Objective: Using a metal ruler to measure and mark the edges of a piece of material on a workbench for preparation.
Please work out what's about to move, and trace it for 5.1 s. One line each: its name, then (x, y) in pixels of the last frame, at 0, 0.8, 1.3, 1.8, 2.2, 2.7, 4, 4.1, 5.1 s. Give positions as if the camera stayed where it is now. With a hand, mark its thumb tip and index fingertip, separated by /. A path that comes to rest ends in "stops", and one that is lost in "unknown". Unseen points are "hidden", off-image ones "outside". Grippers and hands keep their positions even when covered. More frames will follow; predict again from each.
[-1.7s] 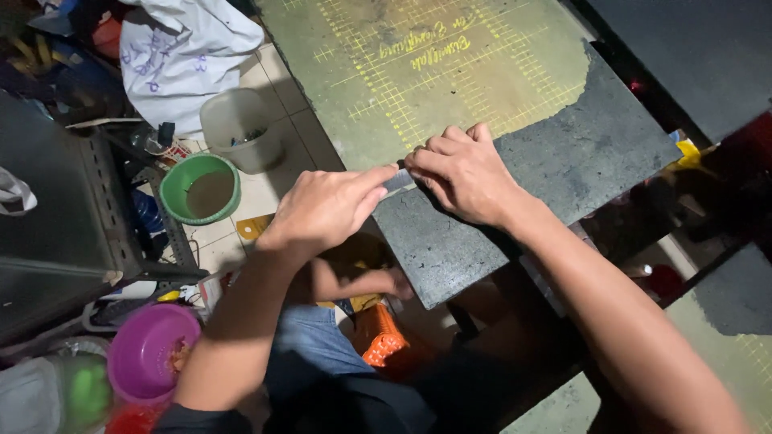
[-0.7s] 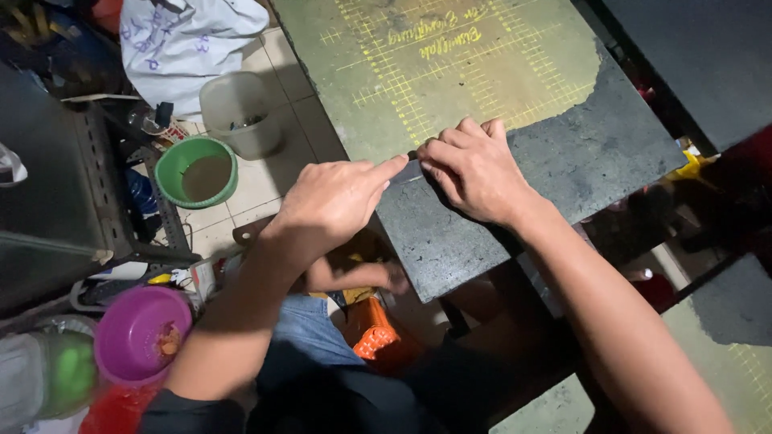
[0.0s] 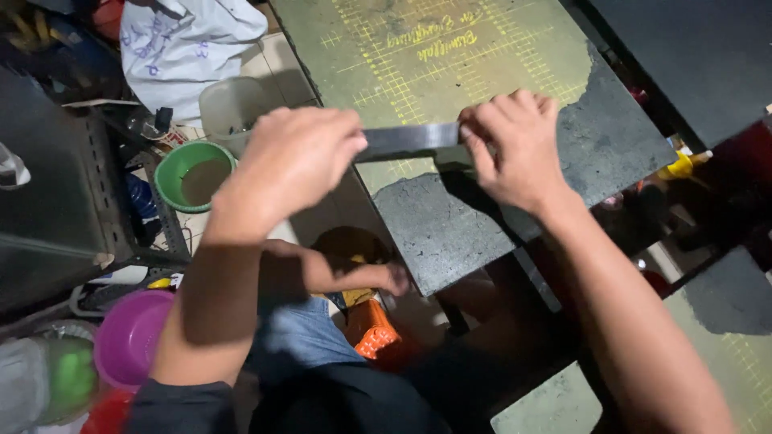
long metal ruler: (386, 140) (495, 55) (521, 66) (440, 56) (435, 56) (434, 57) (438, 39) (431, 42) (387, 62)
left hand: (358, 151)/(359, 140) (484, 81)/(479, 89) (431, 140)/(439, 135) (398, 160)/(387, 162) (396, 154)/(384, 159) (397, 155)/(386, 161) (387, 142)/(375, 151) (391, 133)/(369, 145) (390, 161)/(379, 134)
right hand: (463, 135)/(469, 125) (455, 157)/(457, 159) (475, 122)/(468, 128) (402, 140)/(397, 142) (401, 141)/(401, 146) (400, 144)/(402, 150) (417, 110)/(439, 110) (428, 102)/(453, 97) (405, 146)/(399, 142)

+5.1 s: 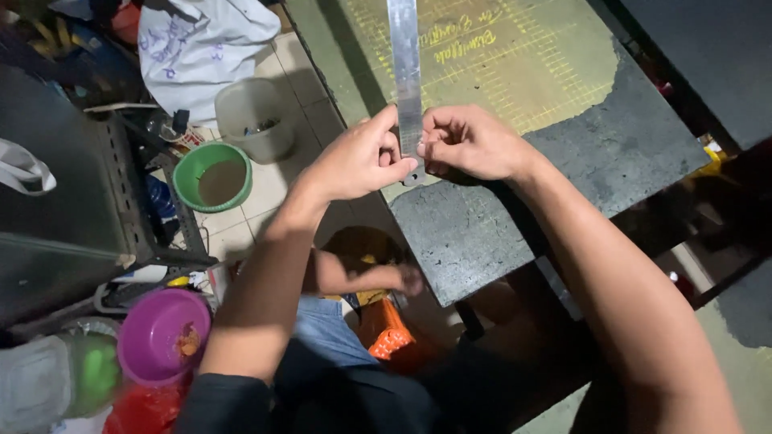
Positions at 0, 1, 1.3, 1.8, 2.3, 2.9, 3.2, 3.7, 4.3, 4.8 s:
long metal ruler: (407, 66) (421, 69) (421, 69) (433, 64) (417, 66) (410, 71) (409, 66) (405, 73) (391, 81) (399, 83)
left hand: (409, 167)/(398, 140) (415, 166)/(401, 167) (415, 163)/(401, 167) (416, 162)/(405, 169) (410, 167)/(390, 171) (402, 173)/(378, 175) (402, 156)/(382, 164) (401, 169)/(376, 173) (400, 182)/(375, 182) (399, 184)/(372, 183)
right hand: (424, 152)/(418, 148) (431, 155)/(425, 150) (429, 154)/(425, 148) (431, 156)/(432, 149) (425, 155)/(421, 154) (420, 161)/(414, 158) (417, 145)/(415, 146) (406, 154)/(407, 158) (406, 160)/(406, 166) (406, 161)/(405, 165)

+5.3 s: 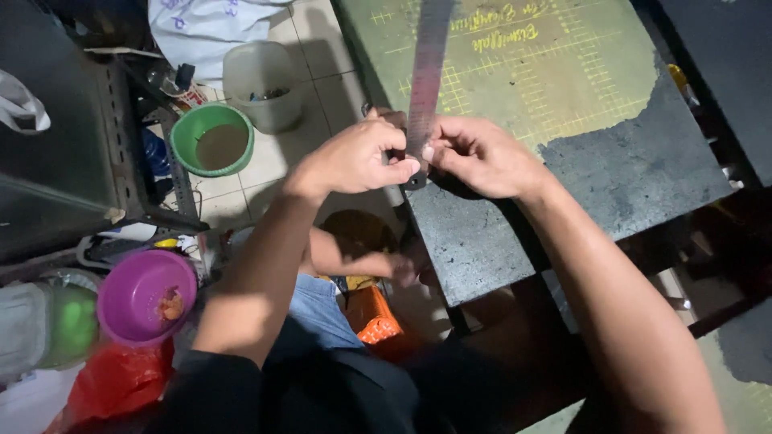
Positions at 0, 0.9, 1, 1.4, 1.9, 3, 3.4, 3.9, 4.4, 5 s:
long metal ruler: (427, 69) (419, 73) (421, 73) (430, 58) (439, 57) (433, 62) (436, 63) (438, 58) (514, 51) (531, 132)
left hand: (416, 172)/(386, 172) (412, 175)/(389, 176) (411, 177)/(388, 176) (421, 169)/(393, 168) (416, 179)/(390, 176) (407, 172)/(387, 171) (414, 172)/(388, 175) (411, 175)/(386, 177) (397, 136)/(381, 153) (423, 157)/(425, 169)
right hand: (423, 151)/(424, 157) (422, 150)/(426, 158) (421, 150)/(424, 159) (431, 146)/(432, 155) (423, 158)/(425, 164) (423, 154)/(425, 162) (423, 159)/(427, 167) (420, 157)/(424, 164) (481, 103)/(485, 117) (462, 156)/(468, 151)

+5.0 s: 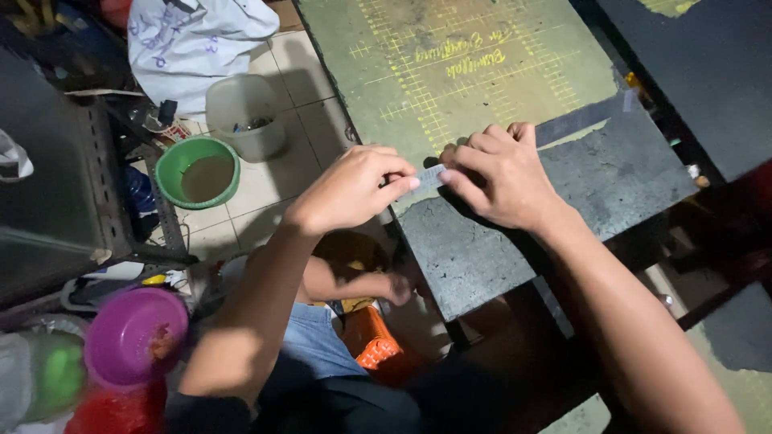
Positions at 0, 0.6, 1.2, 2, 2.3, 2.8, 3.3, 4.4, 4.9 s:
long metal ruler: (507, 147) (515, 108) (418, 88) (410, 94) (407, 95) (421, 91) stops
left hand: (408, 177)/(411, 188) (427, 169)/(437, 172) (414, 183)/(406, 180) (411, 185)/(404, 185) (409, 186)/(403, 191) (409, 180)/(407, 182) (405, 185)/(405, 191) (402, 189)/(399, 189) (403, 184)/(405, 184)
right hand: (445, 174)/(450, 168) (449, 143)/(452, 134) (423, 163)/(417, 168) (424, 167)/(419, 169) (424, 169)/(421, 172) (425, 164)/(423, 170) (423, 171)/(422, 174) (422, 173)/(424, 177) (424, 165)/(426, 173)

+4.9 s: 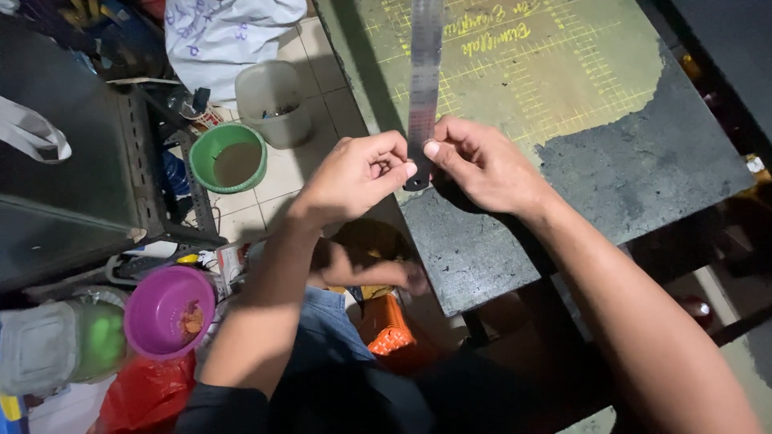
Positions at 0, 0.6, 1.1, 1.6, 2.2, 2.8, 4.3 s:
long metal ruler: (425, 70) (425, 70) (424, 68) (419, 66) (427, 66) (541, 76) (433, 66)
left hand: (404, 170)/(406, 170) (404, 171)/(408, 172) (403, 178)/(406, 177) (397, 175)/(402, 176) (401, 168)/(409, 164) (430, 158)/(436, 161) (424, 176)/(409, 174)
right hand: (427, 150)/(429, 158) (427, 150)/(433, 158) (427, 152)/(433, 160) (423, 156)/(428, 164) (421, 148)/(424, 154) (459, 145)/(461, 127) (433, 171)/(437, 172)

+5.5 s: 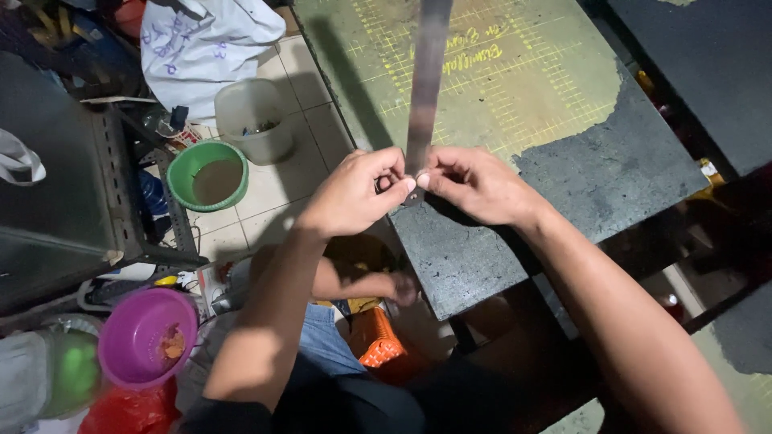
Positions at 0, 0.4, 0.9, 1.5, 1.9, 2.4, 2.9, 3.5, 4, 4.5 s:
long metal ruler: (427, 78) (427, 79) (423, 73) (414, 79) (411, 80) (406, 77) (400, 79) (421, 73) (423, 74) (415, 72)

